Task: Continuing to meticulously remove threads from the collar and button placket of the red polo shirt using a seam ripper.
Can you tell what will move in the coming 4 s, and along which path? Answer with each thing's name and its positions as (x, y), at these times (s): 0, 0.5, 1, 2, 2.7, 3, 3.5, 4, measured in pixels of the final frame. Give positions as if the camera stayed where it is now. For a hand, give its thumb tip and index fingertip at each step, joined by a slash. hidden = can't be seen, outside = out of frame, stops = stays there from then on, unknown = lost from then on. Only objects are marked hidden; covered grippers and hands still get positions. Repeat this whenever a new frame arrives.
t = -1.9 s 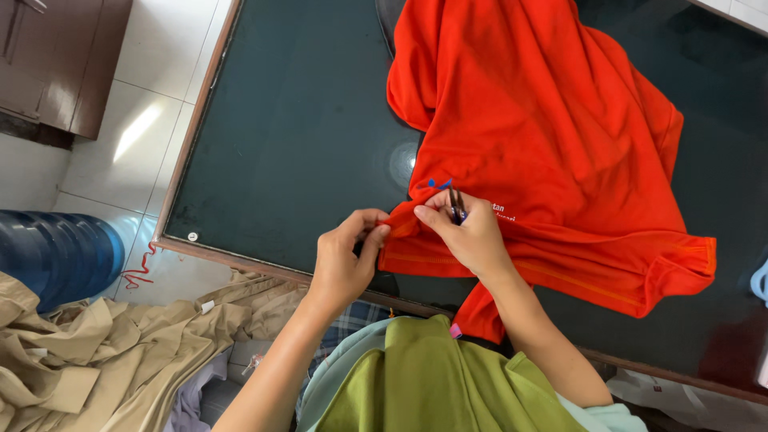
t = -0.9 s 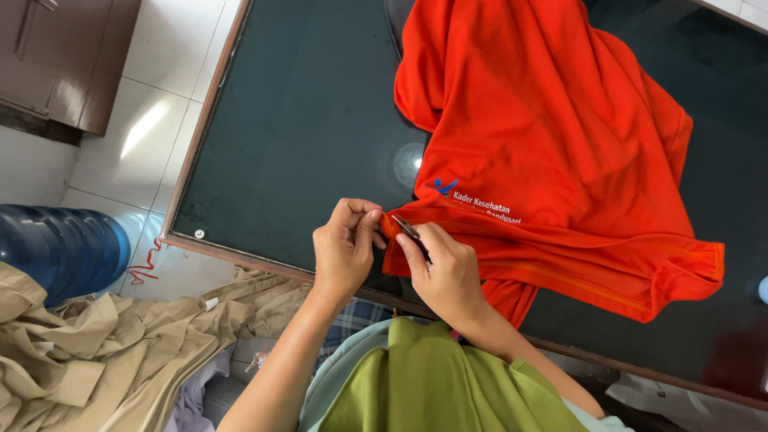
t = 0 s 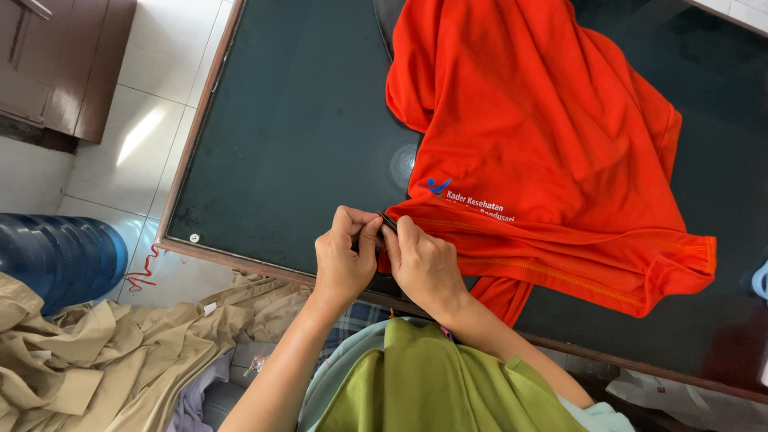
red polo shirt: (538, 158) (540, 158) (540, 158) (494, 178) outside (659, 143) (592, 161) (573, 152)
dark blue thread snips: (390, 224) (511, 239) (634, 253) hidden hidden hidden (714, 263) (689, 252)
left hand: (376, 225)/(376, 229) (254, 226)/(292, 240) (324, 249)/(281, 219) (279, 253)/(262, 265) outside outside (385, 14)/(397, 21) (440, 37)/outside
right hand: (386, 235)/(403, 253) (497, 224)/(494, 250) (610, 236)/(615, 229) (553, 288)/(604, 224) unknown

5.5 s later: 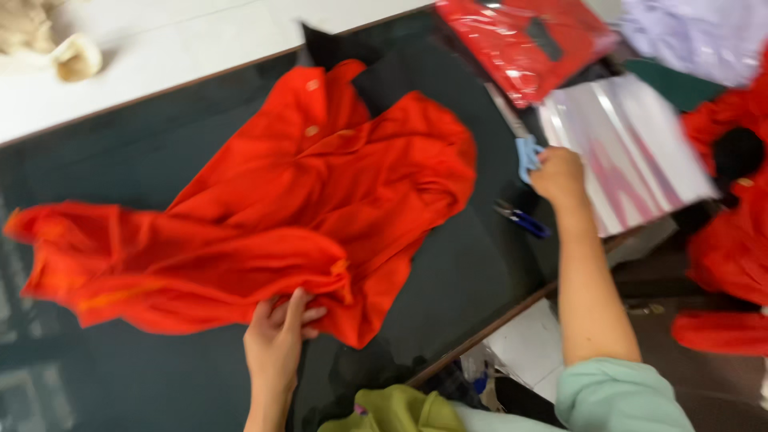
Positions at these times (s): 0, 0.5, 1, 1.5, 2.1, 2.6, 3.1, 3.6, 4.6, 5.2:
red polo shirt: (306, 216) (317, 205) (316, 197) (310, 202) (271, 224) (242, 270) (214, 282) (304, 204) (287, 237) (285, 249)
large scissors with light blue handles: (522, 136) (517, 141) (519, 138) (427, 216) (293, 294) (308, 314) (499, 261) (390, 328) (421, 412) (442, 397)
left hand: (300, 294)/(295, 294) (316, 283)/(307, 284) (319, 285)/(318, 276) (306, 269)/(317, 261) (271, 399)/(281, 387) (196, 344)/(224, 322) outside (148, 282)/(135, 267) (337, 427)/(329, 385) outside/(337, 414)
right hand: (533, 177)/(539, 172) (526, 190)/(530, 190) (527, 188)/(519, 177) (415, 285)/(427, 274) (305, 350)/(316, 335) (334, 390)/(326, 296) (514, 359)/(516, 229) (383, 372)/(391, 353) outside/(462, 427) (508, 409)/(489, 391)

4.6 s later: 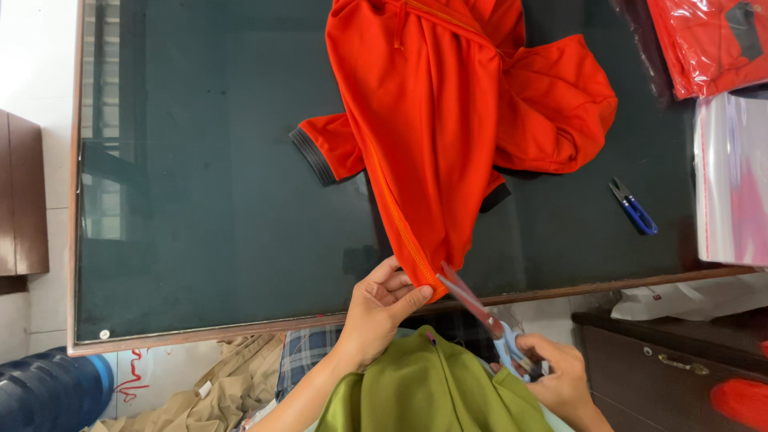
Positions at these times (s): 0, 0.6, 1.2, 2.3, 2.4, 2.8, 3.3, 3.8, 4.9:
large scissors with light blue handles: (494, 326) (510, 325) (522, 310) (520, 313) (520, 315) (510, 330) (504, 333) (500, 336) (486, 331)
left hand: (430, 297)/(428, 264) (427, 308)/(431, 288) (417, 304)/(421, 295) (418, 301)/(424, 290) (420, 302)/(424, 289) (432, 302)/(436, 295) (438, 301)/(444, 288) (442, 302)/(449, 288) (438, 291)/(444, 279)
right hand: (496, 373)/(515, 363) (560, 369)/(550, 344) (584, 337)/(565, 320) (575, 345)/(564, 334) (572, 344)/(557, 337) (523, 366)/(548, 364) (506, 369)/(535, 374) (502, 371)/(522, 371) (506, 365)/(509, 372)

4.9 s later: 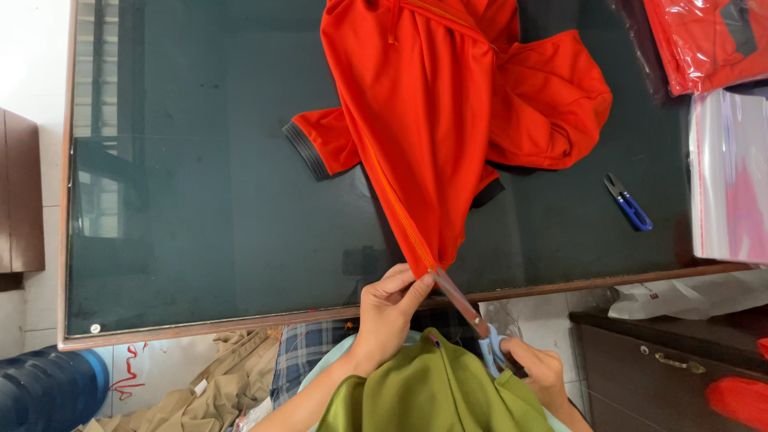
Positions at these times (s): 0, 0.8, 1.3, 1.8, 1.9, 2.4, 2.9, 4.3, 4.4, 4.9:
large scissors with light blue handles: (481, 328) (474, 324) (471, 320) (468, 319) (465, 318) (462, 315) (461, 313) (453, 302) stops
left hand: (432, 287)/(438, 274) (431, 291)/(437, 275) (432, 291)/(441, 283) (425, 282)/(433, 289) (423, 283)/(434, 287) (421, 284)/(435, 276) (423, 286)/(439, 280) (421, 280)/(436, 273) (421, 279)/(435, 269) (413, 267)/(430, 260)
right hand: (501, 362)/(503, 368) (503, 356)/(492, 363) (473, 354)/(491, 363) (489, 349)/(484, 361) (487, 348)/(483, 359) (483, 349)/(481, 354) (478, 350)/(480, 354) (468, 334)/(475, 345) (452, 337)/(471, 344) (469, 339)/(473, 344)

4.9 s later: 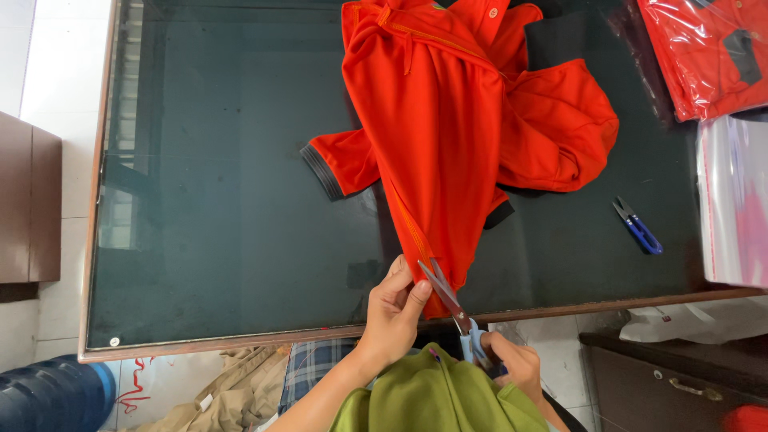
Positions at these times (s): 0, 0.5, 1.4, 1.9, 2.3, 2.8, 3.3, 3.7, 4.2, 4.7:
large scissors with light blue handles: (462, 322) (462, 318) (457, 315) (456, 310) (453, 311) (449, 305) (452, 301) (447, 302) stops
left hand: (427, 287)/(443, 281) (431, 295)/(448, 281) (423, 287)/(442, 278) (424, 289)/(439, 276) (414, 274)/(425, 279) (417, 283)/(431, 270) (406, 268)/(416, 276) (407, 273)/(422, 249) (411, 276)/(423, 255) (401, 263)/(419, 259)
right hand: (479, 360)/(484, 365) (482, 364)/(484, 361) (452, 356)/(477, 357) (451, 345)/(470, 354) (445, 353)/(474, 355) (438, 345)/(466, 347) (448, 337)/(475, 350) (432, 347)/(468, 347) (437, 338)/(467, 340) (431, 348)/(470, 343)

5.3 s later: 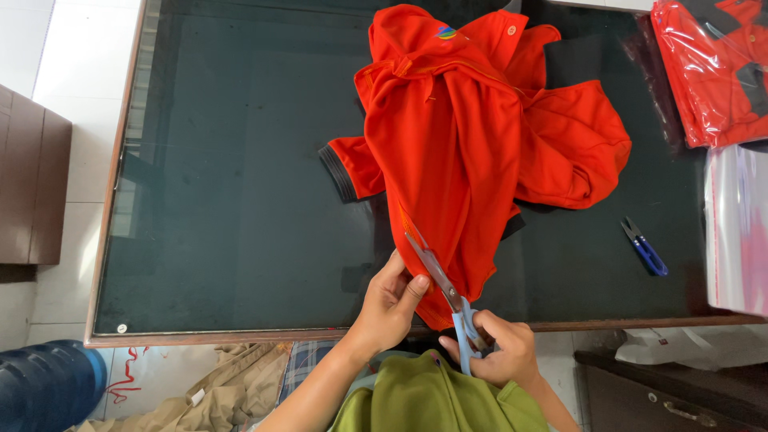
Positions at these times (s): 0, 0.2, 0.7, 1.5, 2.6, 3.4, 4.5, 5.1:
large scissors with light blue handles: (456, 301) (459, 300) (453, 304) (451, 300) (450, 296) (452, 294) (451, 289) (446, 289)
left hand: (425, 281)/(437, 262) (426, 281)/(438, 261) (416, 268)/(432, 264) (421, 277)/(436, 268) (418, 271)/(433, 265) (407, 255)/(418, 265) (404, 257)/(418, 257) (410, 266)/(427, 258)
right hand: (443, 345)/(477, 346) (452, 337)/(477, 348) (436, 352)/(472, 346) (438, 346)/(472, 343) (436, 347)/(475, 337) (438, 340)/(478, 340) (437, 334)/(479, 336) (427, 346)/(473, 335)

